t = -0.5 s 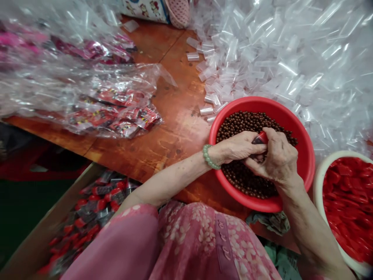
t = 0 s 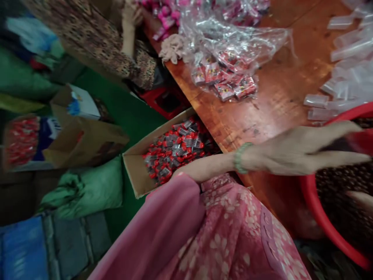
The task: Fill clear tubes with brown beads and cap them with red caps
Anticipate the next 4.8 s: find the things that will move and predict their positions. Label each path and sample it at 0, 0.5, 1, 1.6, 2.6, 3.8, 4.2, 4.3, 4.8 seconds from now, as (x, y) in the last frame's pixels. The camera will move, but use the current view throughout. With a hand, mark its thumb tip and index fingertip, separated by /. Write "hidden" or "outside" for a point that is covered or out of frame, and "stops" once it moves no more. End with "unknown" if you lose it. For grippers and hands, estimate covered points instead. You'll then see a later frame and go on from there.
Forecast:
clear plastic tube: (337, 145) (187, 123) hidden hidden hidden hidden hidden hidden hidden
clear plastic tube: (316, 100) (316, 100) (320, 98) outside hidden outside outside stops
left hand: (347, 158)/(360, 159) (199, 126)/(196, 119) (314, 101)/(317, 100) outside unknown

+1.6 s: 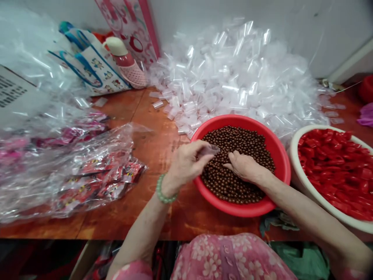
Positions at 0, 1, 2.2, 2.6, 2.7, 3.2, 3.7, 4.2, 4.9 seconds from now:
clear plastic tube: (210, 150) hidden (233, 159) (229, 157) (229, 157) (228, 157) (224, 156) (222, 157) (219, 153)
red plastic cap: hidden hidden hidden hidden hidden (295, 140) (237, 144) (236, 147) (226, 149)
right hand: (224, 165)/(230, 161) (245, 125)/(234, 142) (306, 161)/(307, 164) unknown

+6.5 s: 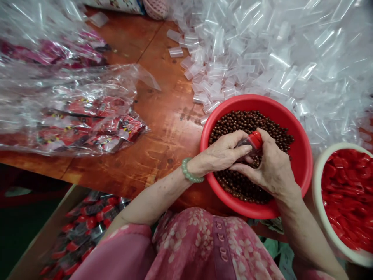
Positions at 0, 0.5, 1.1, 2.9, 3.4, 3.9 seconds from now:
red plastic cap: (255, 140) (254, 139) (247, 133) hidden hidden hidden
left hand: (254, 148)/(252, 148) (255, 149)/(252, 149) (256, 134)/(252, 137) (168, 135)/(172, 135) (197, 107)/(198, 105) (191, 124)/(195, 114)
right hand: (233, 161)/(254, 128) (234, 156)/(250, 133) (231, 155)/(249, 124) (246, 155)/(247, 148) (248, 154)/(247, 148) (245, 157)/(243, 149)

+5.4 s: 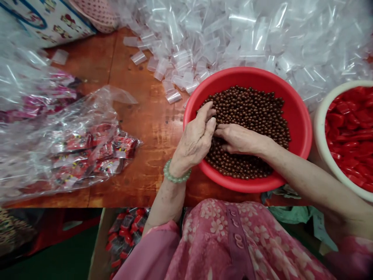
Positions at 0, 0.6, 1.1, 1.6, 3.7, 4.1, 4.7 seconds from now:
clear plastic tube: hidden (220, 127) (219, 124) (220, 127) (220, 121) (219, 122) (214, 114)
left hand: (214, 120)/(216, 102) (224, 137)/(221, 103) (225, 130)/(228, 120) (225, 134)/(224, 133) (228, 139)/(229, 113) (233, 133)/(228, 119) (229, 119)/(223, 114)
right hand: (224, 144)/(216, 142) (217, 143)/(212, 132) (220, 134)/(220, 117) (221, 137)/(231, 131) unknown

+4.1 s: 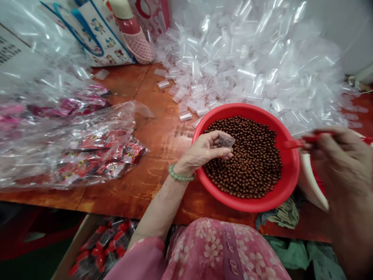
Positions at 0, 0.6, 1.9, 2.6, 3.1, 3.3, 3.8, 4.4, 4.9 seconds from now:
clear plastic tube: (225, 142) (222, 135) (224, 139) (224, 143) (228, 146) (227, 144) (223, 141) (220, 139) (222, 138)
red plastic cap: hidden (240, 137) (231, 128) (241, 139) (242, 142) (253, 142) (240, 136) (224, 128) (226, 128)
left hand: (235, 152)/(232, 141) (234, 141)/(228, 136) (235, 147)/(231, 143) (237, 148)/(230, 147) (235, 155)/(232, 152) (234, 154)/(233, 151) (237, 151)/(231, 146) (235, 146)/(229, 143) (231, 143)/(228, 143)

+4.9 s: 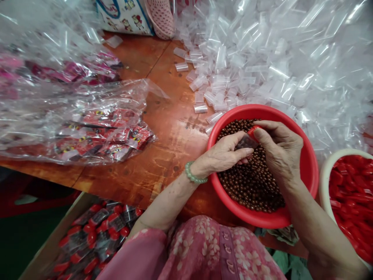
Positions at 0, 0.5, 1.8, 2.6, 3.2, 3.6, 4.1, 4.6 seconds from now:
clear plastic tube: (247, 142) (244, 144) (243, 140) (243, 144) (240, 147) (248, 150) (207, 175) hidden
red plastic cap: (254, 133) (252, 137) (248, 132) (244, 132) (243, 130) (251, 132) (224, 169) hidden
left hand: (257, 151)/(251, 150) (254, 151)/(249, 151) (264, 147)/(249, 146) (263, 142)/(256, 141) (256, 130)/(251, 143) (254, 132)/(256, 144) (232, 178)/(225, 179) (104, 217)/(110, 210)
right hand: (252, 130)/(253, 124) (251, 136)/(251, 129) (236, 150)/(247, 119) (235, 152)/(241, 119) (232, 153)/(242, 121) (235, 156)/(252, 127) (227, 177)/(248, 132) (232, 153)/(233, 145)

